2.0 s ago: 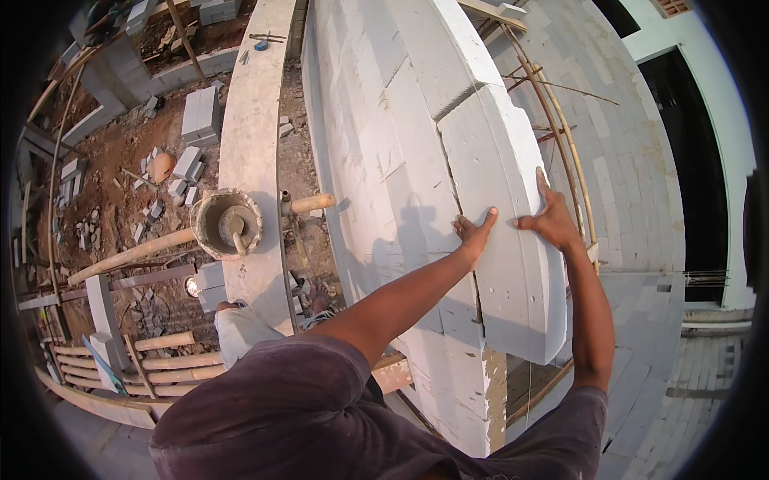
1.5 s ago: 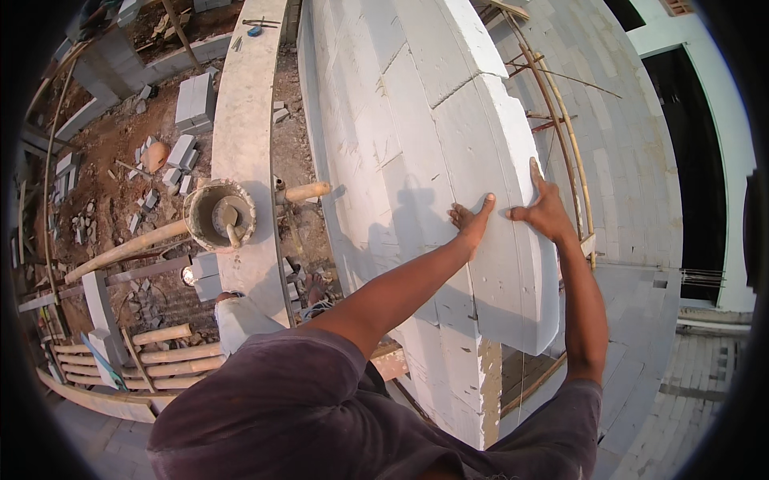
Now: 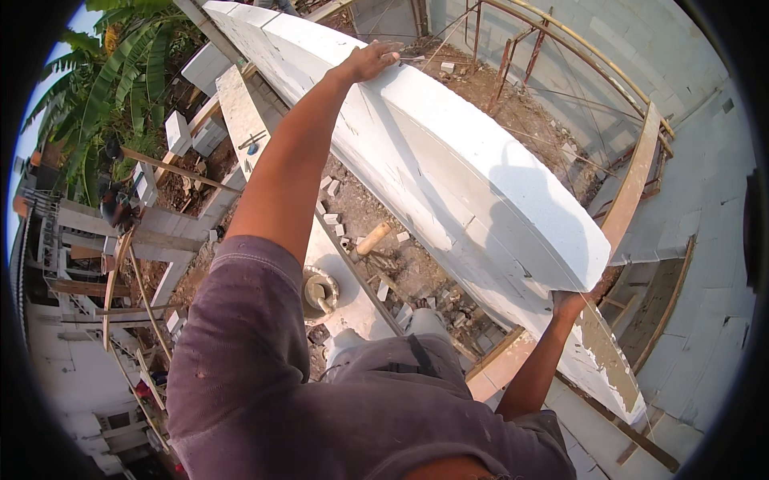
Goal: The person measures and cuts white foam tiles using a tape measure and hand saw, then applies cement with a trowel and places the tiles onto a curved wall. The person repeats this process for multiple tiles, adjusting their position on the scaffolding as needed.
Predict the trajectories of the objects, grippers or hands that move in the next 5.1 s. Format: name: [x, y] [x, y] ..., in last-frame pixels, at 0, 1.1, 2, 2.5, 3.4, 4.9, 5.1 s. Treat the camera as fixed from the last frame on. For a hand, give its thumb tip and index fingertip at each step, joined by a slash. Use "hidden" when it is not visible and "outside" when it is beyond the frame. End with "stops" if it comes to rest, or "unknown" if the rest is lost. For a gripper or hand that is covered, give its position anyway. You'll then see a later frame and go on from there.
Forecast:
left hand: [399, 58]/[399, 45] [391, 59]/[389, 50] [387, 60]/[389, 51] [393, 59]/[394, 51] [383, 57]/[384, 48] [398, 64]/[395, 55] [401, 63]/[397, 53]
right hand: [585, 276]/[583, 263] [612, 264]/[595, 241] [616, 263]/[601, 240] [591, 245]/[593, 228] [634, 305]/[632, 283] [621, 273]/[606, 243] [618, 271]/[605, 242]

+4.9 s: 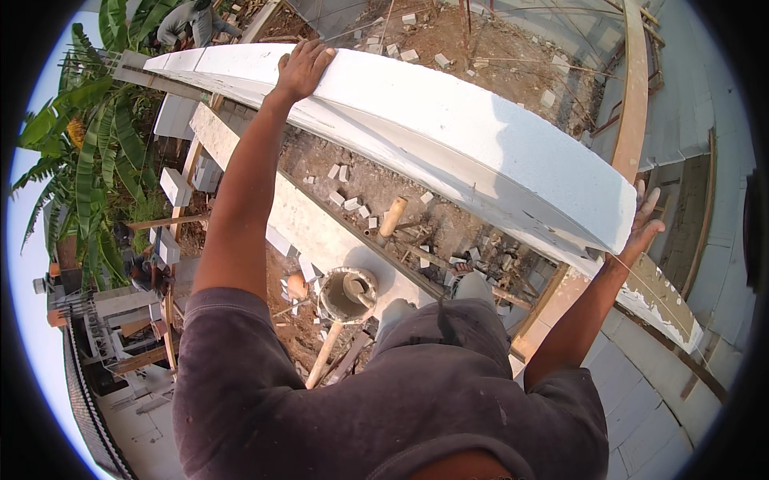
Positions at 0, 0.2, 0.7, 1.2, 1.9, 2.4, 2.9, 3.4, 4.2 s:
large white block: [487, 150] [490, 145] [454, 136] [454, 136] [454, 136] [454, 136] [454, 136] [454, 136] hidden
left hand: [326, 55]/[322, 45] [329, 53]/[324, 42] [302, 59]/[275, 49] [403, 399]/[403, 402] [278, 420]/[284, 402] [373, 425]/[380, 421] [374, 428]/[379, 421] [444, 447]/[453, 437] [502, 427]/[504, 419]
right hand: [654, 210]/[629, 172] [650, 207]/[628, 171] [564, 279]/[561, 275] [561, 68]/[541, 114] [360, 360]/[367, 338] [469, 350]/[484, 344] [368, 292]/[372, 282] [373, 351]/[376, 343] [376, 410]/[375, 404]

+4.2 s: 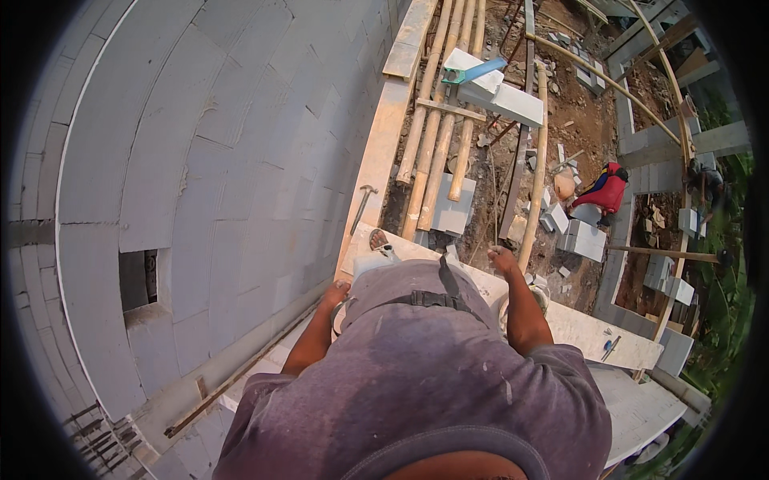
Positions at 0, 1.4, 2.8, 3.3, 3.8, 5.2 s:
blue hand saw with green handle: [473, 72] [473, 72] [462, 56] [450, 56] stops
short white block: [472, 76] [472, 76] [472, 76] [472, 76] [474, 79] [411, 55]
long white block: [517, 106] [517, 106] [517, 106] [517, 106] [517, 106] [493, 110]
left hand: [348, 283]/[350, 284] [337, 83]/[335, 90] [400, 82]/[395, 82] [399, 74]/[392, 78] [456, 62]/[451, 74] [470, 74]/[466, 77]
right hand: [488, 251]/[489, 249] [440, 76]/[444, 82] [441, 61]/[442, 65] [434, 60]/[435, 67] [507, 90]/[508, 105] [495, 106]/[491, 111]

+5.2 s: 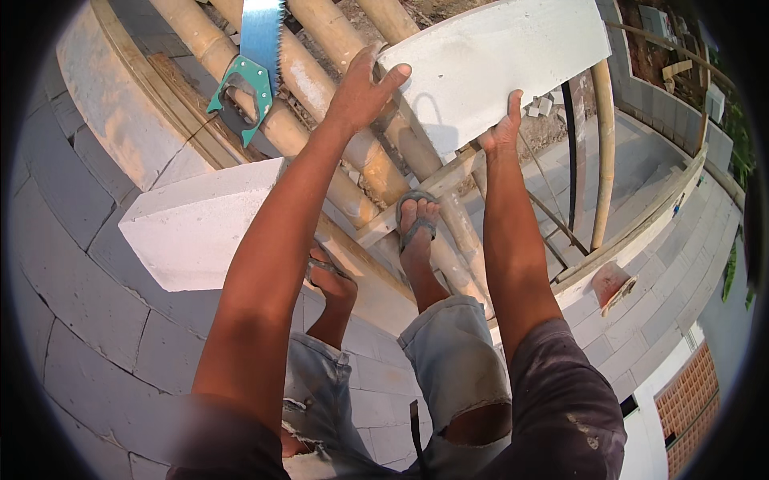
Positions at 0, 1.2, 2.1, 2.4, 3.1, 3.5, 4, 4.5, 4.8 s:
long white block: [493, 66] [447, 400] [465, 447] [460, 424] [484, 461] [513, 459] [558, 424] [586, 382] [593, 377]
left hand: [405, 67]/[375, 51] [363, 471]/[333, 424] [331, 467]/[353, 416] [344, 456]/[347, 408] [481, 457]/[464, 442] [529, 448]/[516, 442] [568, 417]/[559, 410] [596, 373]/[585, 367] [603, 374]/[593, 366]
right hand: [517, 89]/[493, 78] [495, 295]/[459, 277] [493, 406]/[477, 364] [483, 395]/[452, 363] [497, 454]/[483, 444] [508, 459]/[504, 448] [553, 426]/[548, 415] [586, 382]/[580, 375] [589, 375]/[582, 369]

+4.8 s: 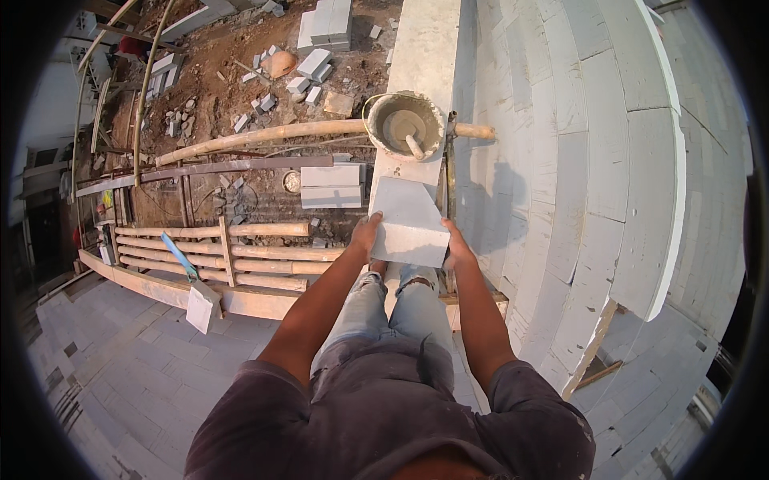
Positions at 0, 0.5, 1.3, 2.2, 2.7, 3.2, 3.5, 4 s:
cement trowel: [412, 143] [412, 143] [449, 129] [448, 143] [459, 176] [447, 214] [436, 220] [466, 253]
cement bucket: [405, 126] [405, 126] [426, 132] [408, 115] stops
left hand: [380, 212]/[378, 220] [366, 247]/[360, 256] [411, 142]/[404, 135] [370, 233]/[360, 228] [381, 196]/[380, 200] [368, 179]/[376, 195] [348, 184]/[370, 201] [352, 182]/[370, 200]
right hand: [443, 219]/[429, 224] [446, 215]/[454, 216] [459, 143]/[457, 131] [466, 167]/[461, 151] [501, 220]/[491, 193] [481, 239]/[467, 216] [459, 249]/[447, 224] [477, 294]/[481, 275]

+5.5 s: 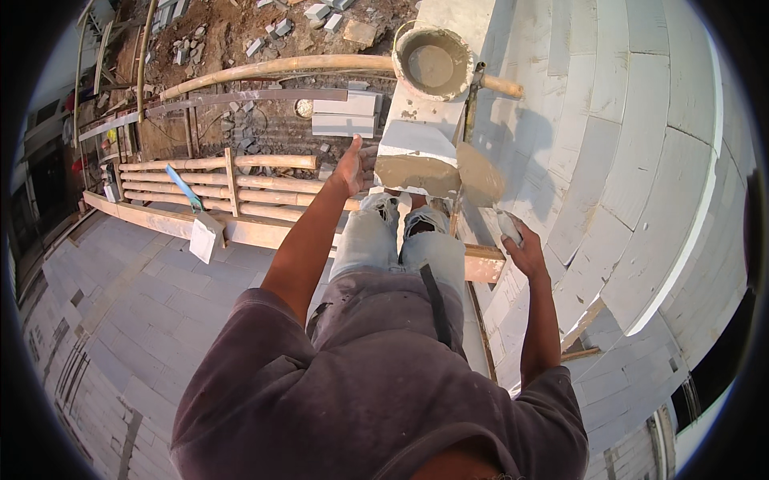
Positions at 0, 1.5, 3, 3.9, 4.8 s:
long white block: [417, 160] [415, 162] [410, 314] [606, 360] [573, 370]
cement trowel: [489, 194] [437, 82] stops
left hand: [356, 134]/[379, 150] [352, 170]/[366, 172] [413, 201]/[411, 210] [572, 337]/[575, 346] [349, 280]/[347, 280]
right hand: [502, 238]/[505, 215] [455, 108]/[463, 96] [403, 337]/[461, 307] [539, 427]/[588, 428] [567, 387]/[596, 378]

